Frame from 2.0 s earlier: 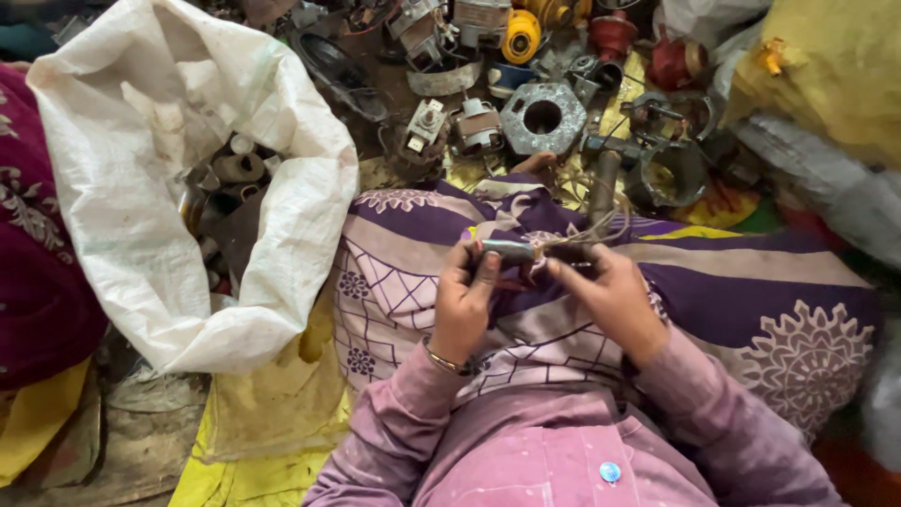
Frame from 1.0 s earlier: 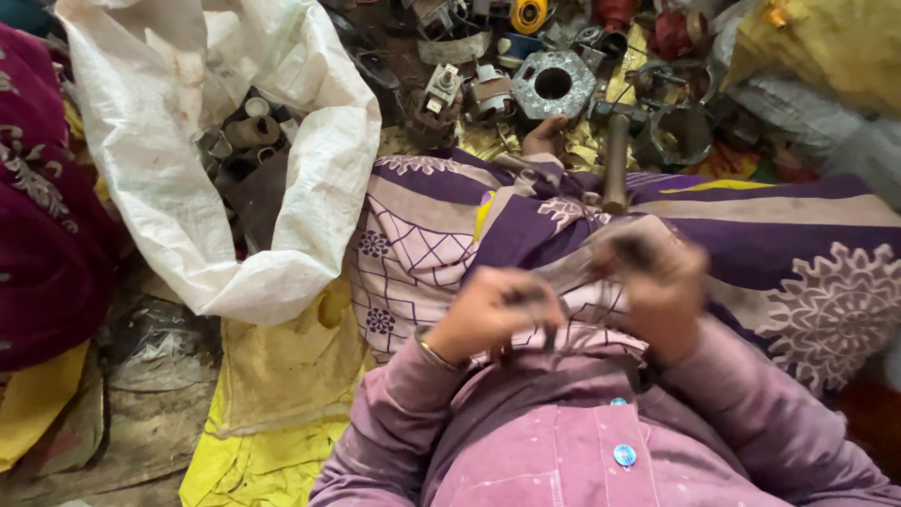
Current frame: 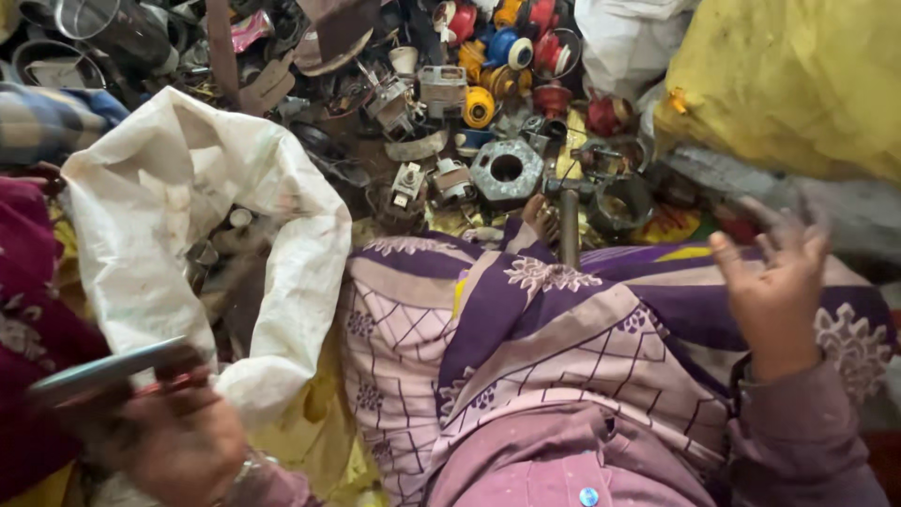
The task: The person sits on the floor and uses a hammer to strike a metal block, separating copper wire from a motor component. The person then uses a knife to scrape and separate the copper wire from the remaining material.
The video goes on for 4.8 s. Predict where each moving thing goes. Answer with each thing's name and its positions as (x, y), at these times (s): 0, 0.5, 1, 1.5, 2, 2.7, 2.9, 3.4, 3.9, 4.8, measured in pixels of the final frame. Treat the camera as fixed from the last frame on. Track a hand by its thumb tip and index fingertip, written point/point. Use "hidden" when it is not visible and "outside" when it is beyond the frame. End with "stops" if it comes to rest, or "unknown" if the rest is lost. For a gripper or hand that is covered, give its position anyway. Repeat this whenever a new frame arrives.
copper wire coil with gray metal core and trailing leads: (127, 375) (398, 130) (497, 173) (507, 177) (508, 181) (516, 181) stops
steel hammer with wooden handle: (569, 218) (569, 218) (569, 218) (572, 201) (632, 63) (563, 157) (612, 80) (566, 150) (548, 152) (597, 91)
left hand: (76, 405)/(93, 375) (391, 133)/(409, 97) (497, 173)/(489, 168) (509, 199)/(492, 170) (516, 198)/(492, 178) (517, 205)/(498, 172) stops
right hand: (711, 232)/(743, 199) (614, 119)/(621, 102) (562, 219)/(580, 219) (557, 197)/(555, 203) (609, 110)/(644, 46) (559, 183)/(556, 129) (596, 124)/(619, 64) (570, 180)/(566, 135) (550, 176)/(540, 133) (574, 125)/(591, 86)

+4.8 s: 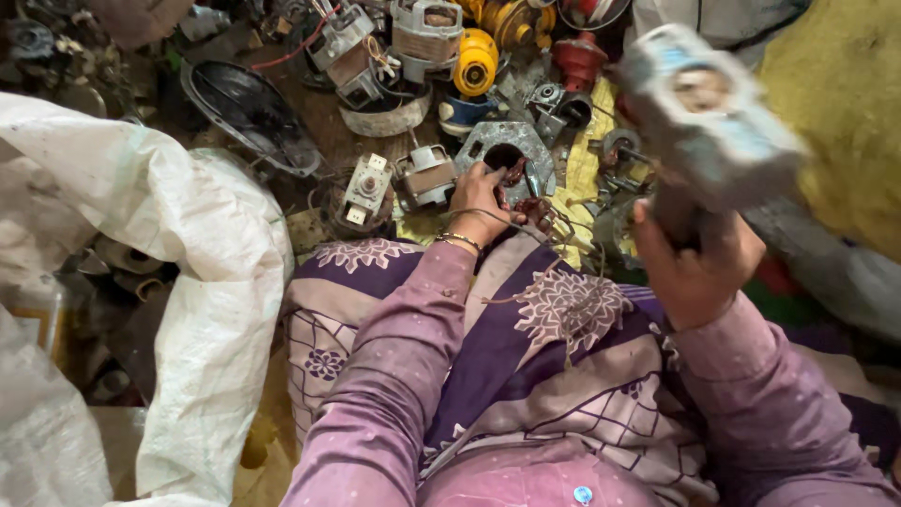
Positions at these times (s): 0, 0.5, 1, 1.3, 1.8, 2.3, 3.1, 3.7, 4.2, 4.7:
copper wire coil with gray metal core and trailing leads: (527, 184) (528, 178) (522, 179) (521, 178) (521, 181) (521, 179) (523, 173) (513, 177) (494, 455) outside
steel hammer with wooden handle: (693, 176) (620, 182) (633, 185) (675, 166) (735, 146) (657, 158) (613, 164) (604, 254) (589, 290) (589, 290)
left hand: (523, 220)/(505, 170) (526, 210)/(507, 170) (528, 211)/(504, 169) (523, 212)/(502, 168) (523, 212)/(502, 168) (522, 213)/(502, 168) (521, 212)/(501, 166) (514, 202)/(484, 154) outside/(430, 457) outside
right hand: (639, 205)/(685, 165) (600, 216)/(636, 154) (613, 211)/(633, 148) (632, 201)/(644, 170) (663, 198)/(711, 161) (626, 210)/(671, 156) (584, 190)/(615, 132) (579, 258)/(596, 214) (626, 366)/(633, 314) (673, 482)/(604, 461)

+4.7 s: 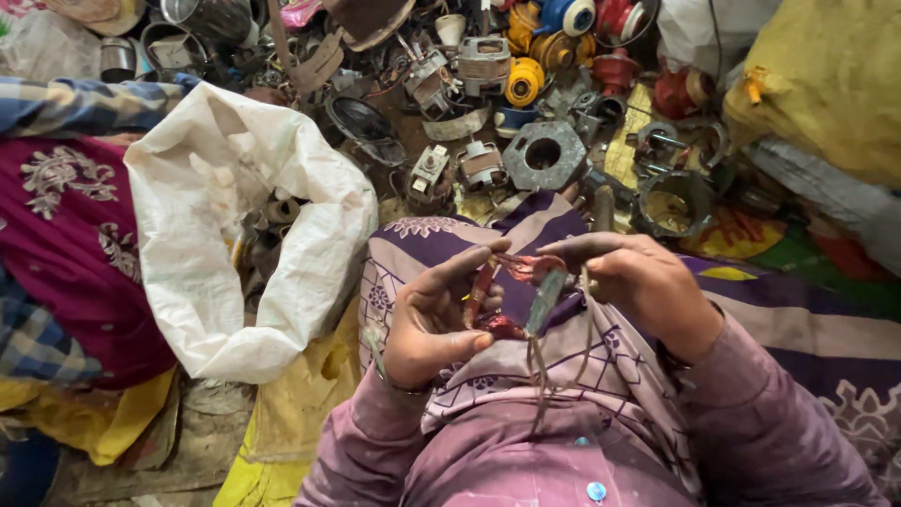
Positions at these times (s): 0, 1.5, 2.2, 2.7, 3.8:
copper wire coil with gray metal core and trailing leads: (524, 293) (499, 308) (499, 304) (504, 278) (475, 212)
left hand: (487, 342)/(483, 249) (494, 341)/(493, 326) (502, 336)/(496, 301) (497, 299)/(484, 261) (424, 199)/(479, 176)
right hand: (596, 252)/(552, 244) (517, 302)/(498, 283) (509, 297)/(495, 287) (520, 263)/(504, 253) (647, 282)/(644, 286)

